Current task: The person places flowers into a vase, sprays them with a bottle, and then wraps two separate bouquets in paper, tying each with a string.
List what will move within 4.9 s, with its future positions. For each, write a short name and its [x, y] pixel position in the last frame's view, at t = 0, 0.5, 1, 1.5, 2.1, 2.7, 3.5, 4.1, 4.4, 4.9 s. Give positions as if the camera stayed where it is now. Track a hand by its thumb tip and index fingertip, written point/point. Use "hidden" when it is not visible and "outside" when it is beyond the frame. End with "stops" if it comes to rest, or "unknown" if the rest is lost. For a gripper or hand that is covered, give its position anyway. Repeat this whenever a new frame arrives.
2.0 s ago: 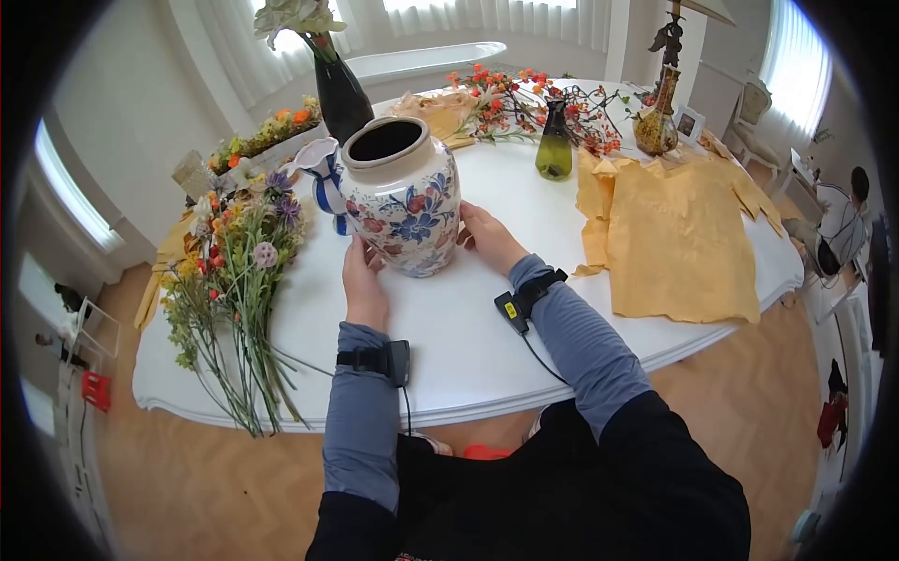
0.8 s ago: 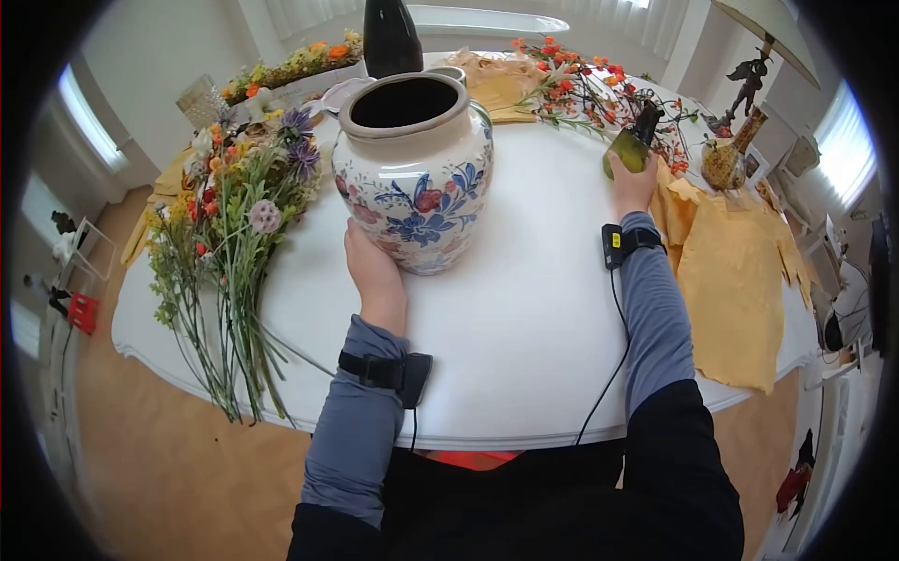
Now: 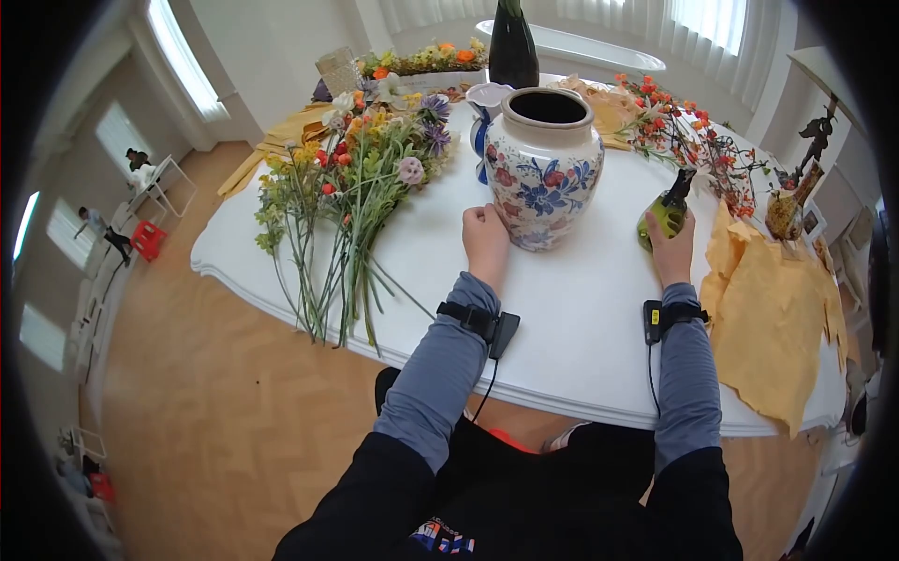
green spray bottle: [666, 213] [654, 227] [648, 242] [669, 258] [682, 266] [699, 286] [708, 290] [697, 284] [695, 281] [705, 288]
purple flower stem: [428, 137] [409, 153] [406, 148] [354, 71] [325, 8] outside [603, 12] [715, 220] [738, 189] [721, 74]
left hand: [488, 202]/[491, 212] [372, 247]/[349, 236] [358, 253]/[353, 250] [317, 193]/[320, 183] [295, 157]/[313, 136] [471, 15]/[478, 5] [548, 111]/[546, 109] [564, 133]/[525, 98] [612, 156]/[615, 109] [603, 99]/[599, 96]
right hand: [650, 215]/[677, 205] [627, 240]/[665, 214] [635, 233]/[656, 208] [643, 243]/[672, 202] [653, 238]/[667, 202] [660, 249]/[662, 242] [660, 254]/[660, 245] [655, 243]/[656, 241] stops

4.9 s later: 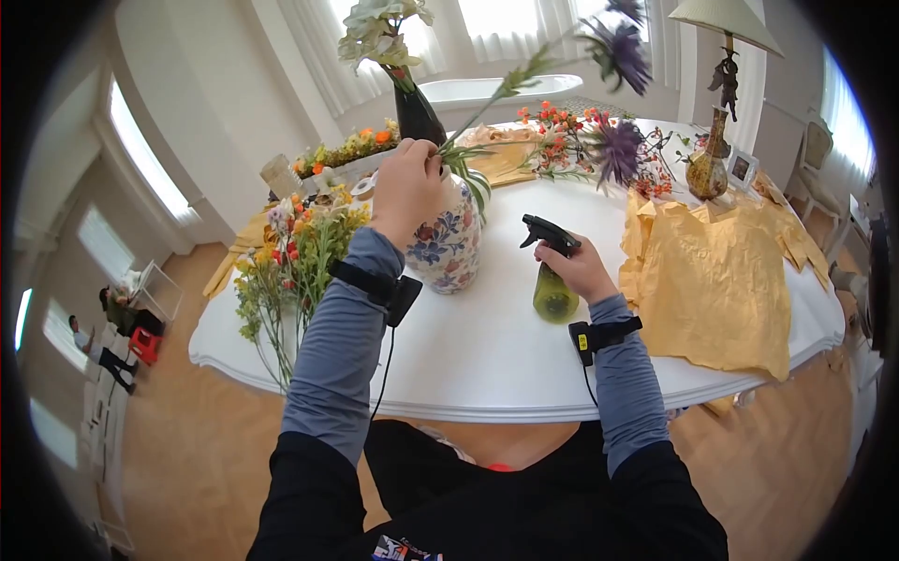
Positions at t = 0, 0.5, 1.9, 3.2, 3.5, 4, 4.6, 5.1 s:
floral ceramic vase: [444, 238] [436, 229] [424, 243] stops
green spray bottle: [555, 276] [536, 255] [496, 240] [475, 245] [480, 244] stops
purple flower stem: [541, 84] [428, 79] [395, 123] stops
cream lily stem: hidden hidden hidden [269, 243] [241, 207] [297, 228] [233, 160] [257, 210]
left hand: [439, 159]/[439, 157] [410, 179]/[403, 180] [362, 266]/[382, 254] [300, 300]/[297, 291] [251, 250]/[251, 243] [300, 289]/[304, 287] [242, 226]/[248, 219] [263, 258]/[269, 251]
right hand: [537, 251]/[539, 248] [518, 225]/[509, 194] [460, 207]/[456, 185] [445, 224]/[441, 195] [450, 222]/[445, 192] [459, 218]/[457, 183] stops

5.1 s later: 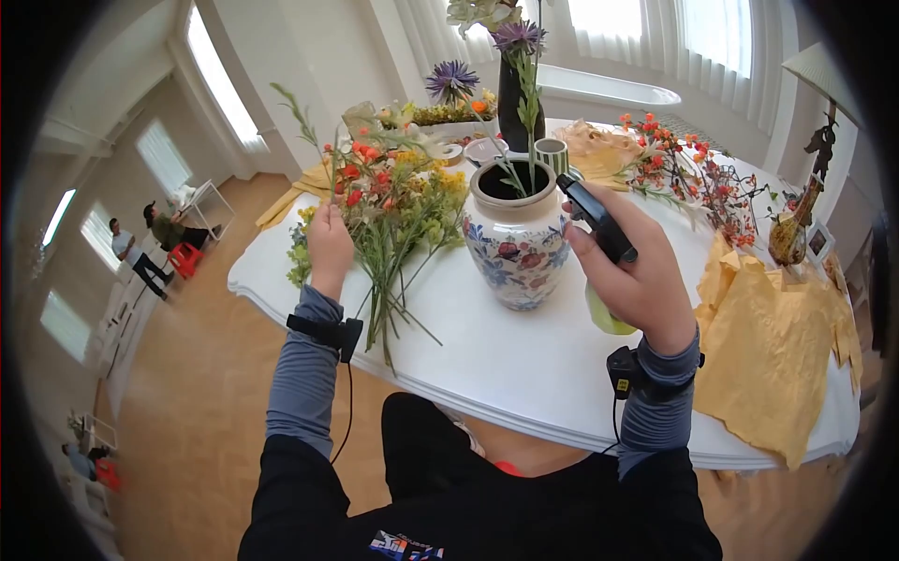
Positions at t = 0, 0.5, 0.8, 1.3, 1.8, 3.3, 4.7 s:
green spray bottle: [604, 266] [602, 267] [599, 269] [600, 266] [601, 271] [643, 249] [603, 269]
cream lily stem: [337, 154] [358, 199] [345, 189] [292, 104] [309, 130] [468, 5] [550, 144]
orange blossom branch: hidden hidden hidden [382, 123] [412, 157] hidden [410, 233]
left hand: [333, 207]/[340, 200] [340, 249]/[342, 245] [337, 249]/[340, 244] [294, 199]/[299, 191] [304, 232]/[311, 228] [467, 77]/[479, 72] [418, 275]/[408, 265]
right hand: [578, 234]/[581, 191] [576, 235]/[578, 193] [571, 237]/[573, 194] [573, 239]/[575, 195] [573, 242]/[575, 197] [621, 235]/[625, 186] [575, 235]/[579, 197]

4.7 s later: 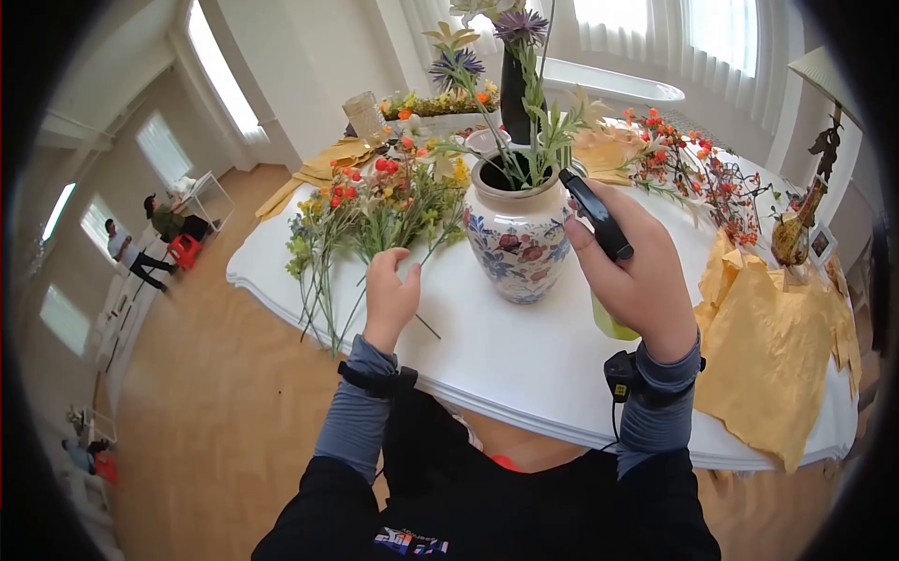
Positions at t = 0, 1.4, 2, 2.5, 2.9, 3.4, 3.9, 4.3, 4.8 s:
green spray bottle: [607, 264] [581, 262] [588, 263] [579, 265] [593, 261] [623, 251] [646, 240] [641, 246] [608, 252]
yellow flower stem: [441, 203] [444, 239] [445, 222] [352, 218] [350, 213] outside [532, 16] [631, 85] [631, 85]
left hand: [417, 267]/[407, 257] [447, 382]/[442, 390] [448, 320]/[439, 306] [418, 319]/[422, 302] [398, 304]/[405, 292] [412, 91]/[428, 89] [517, 148]/[503, 152] [452, 200]/[445, 196] [415, 293]/[403, 285]
right hand: [578, 228]/[583, 189] [550, 239]/[557, 202] [559, 239]/[563, 198] [547, 242]/[555, 204] [561, 233]/[570, 194] [595, 221]/[604, 179] [621, 211]/[635, 170] [625, 193]/[636, 167] [591, 200]/[601, 176]

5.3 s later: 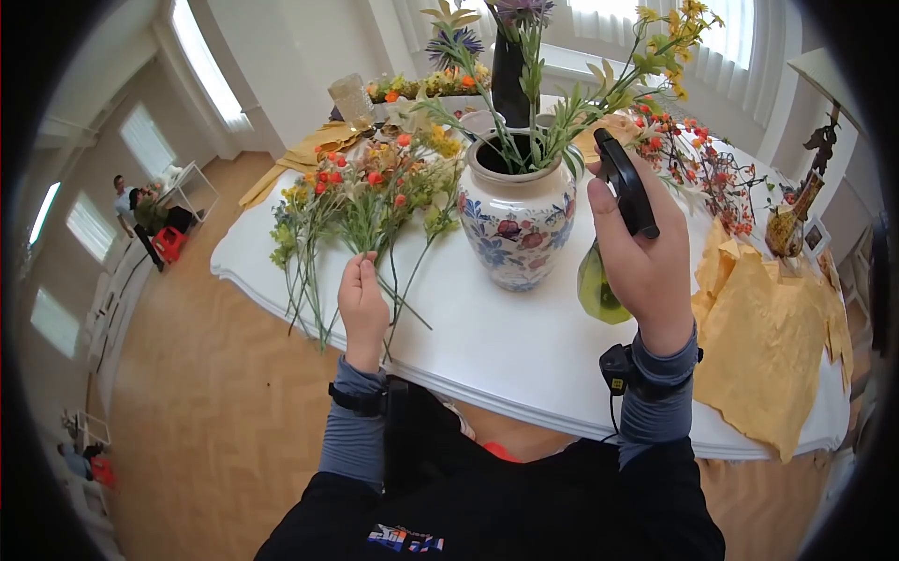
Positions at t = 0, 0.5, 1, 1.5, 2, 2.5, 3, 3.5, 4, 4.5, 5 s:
green spray bottle: [612, 238] [616, 243] [627, 243] [636, 243] [658, 230] [654, 232] [623, 240] [600, 241] [600, 241] [598, 245] [608, 244]
yellow flower stem: [410, 182] [378, 189] [280, 169] [219, 118] [481, 23] [525, 69] [436, 58] stops
left hand: [365, 262]/[376, 259] [349, 267]/[354, 255] [286, 270]/[291, 259] [306, 191]/[315, 183] [506, 96]/[512, 97] [538, 156]/[524, 167] [411, 201]/[406, 207] [409, 292]/[398, 280] [352, 288]/[347, 284] [372, 280]/[359, 283] [358, 270]/[352, 263]
right hand: [595, 188]/[606, 160] [597, 192]/[608, 163] [607, 192]/[618, 162] [616, 192]/[629, 161] [648, 185]/[662, 153] [641, 178]/[648, 157] [596, 193]/[606, 163] [579, 195]/[593, 165] [583, 195]/[592, 165] [579, 201]/[589, 167] [588, 203]/[596, 171]

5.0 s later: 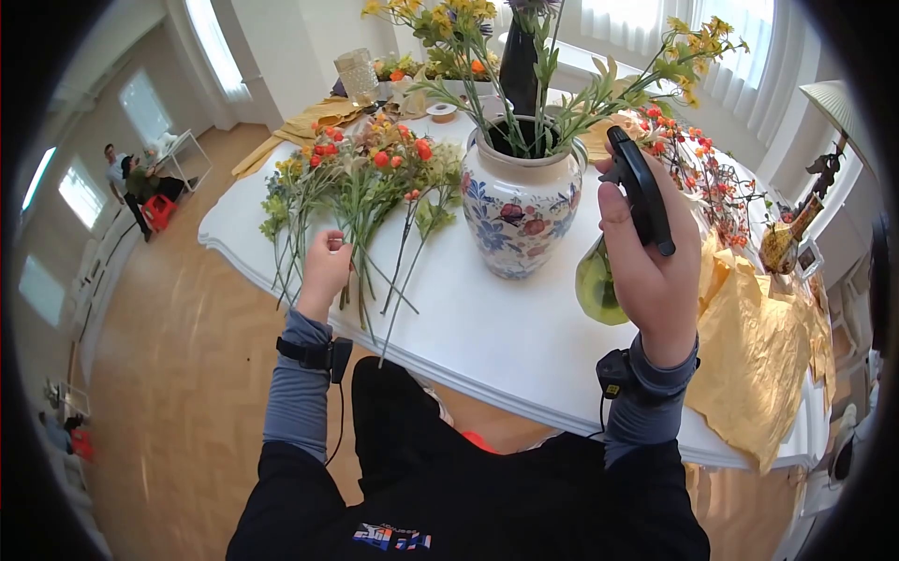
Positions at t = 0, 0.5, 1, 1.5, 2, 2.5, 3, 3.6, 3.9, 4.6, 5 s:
green spray bottle: [620, 236] [613, 240] [617, 241] [620, 244] [639, 240] [653, 240] [683, 232] [659, 230] [652, 233] [606, 236] [608, 233]
leafy white daisy stem: [431, 219] [431, 219] [431, 219] [447, 238] [437, 288] [271, 205] outside [635, 71] [606, 77] stops
orange blossom branch: [412, 195] [412, 195] [412, 195] [412, 195] [412, 195] [412, 195] [412, 195] hidden hidden [429, 206] [422, 166]
left hand: [350, 246]/[344, 238] [334, 259]/[331, 247] [426, 295]/[417, 280] [438, 289]/[429, 270] [394, 355]/[390, 356] [309, 274]/[319, 277] outside [550, 146]/[535, 145] [493, 139]/[483, 132] [410, 275]/[408, 267] [406, 253]/[411, 245]
right hand: [604, 191]/[613, 162] [598, 197]/[609, 163] [596, 203]/[609, 166] [598, 203]/[611, 164] [617, 205]/[631, 166] [632, 204]/[644, 166] [673, 198]/[691, 157] [644, 184]/[662, 151] [640, 179]/[651, 153] [583, 193]/[596, 162] [590, 190]/[605, 156]

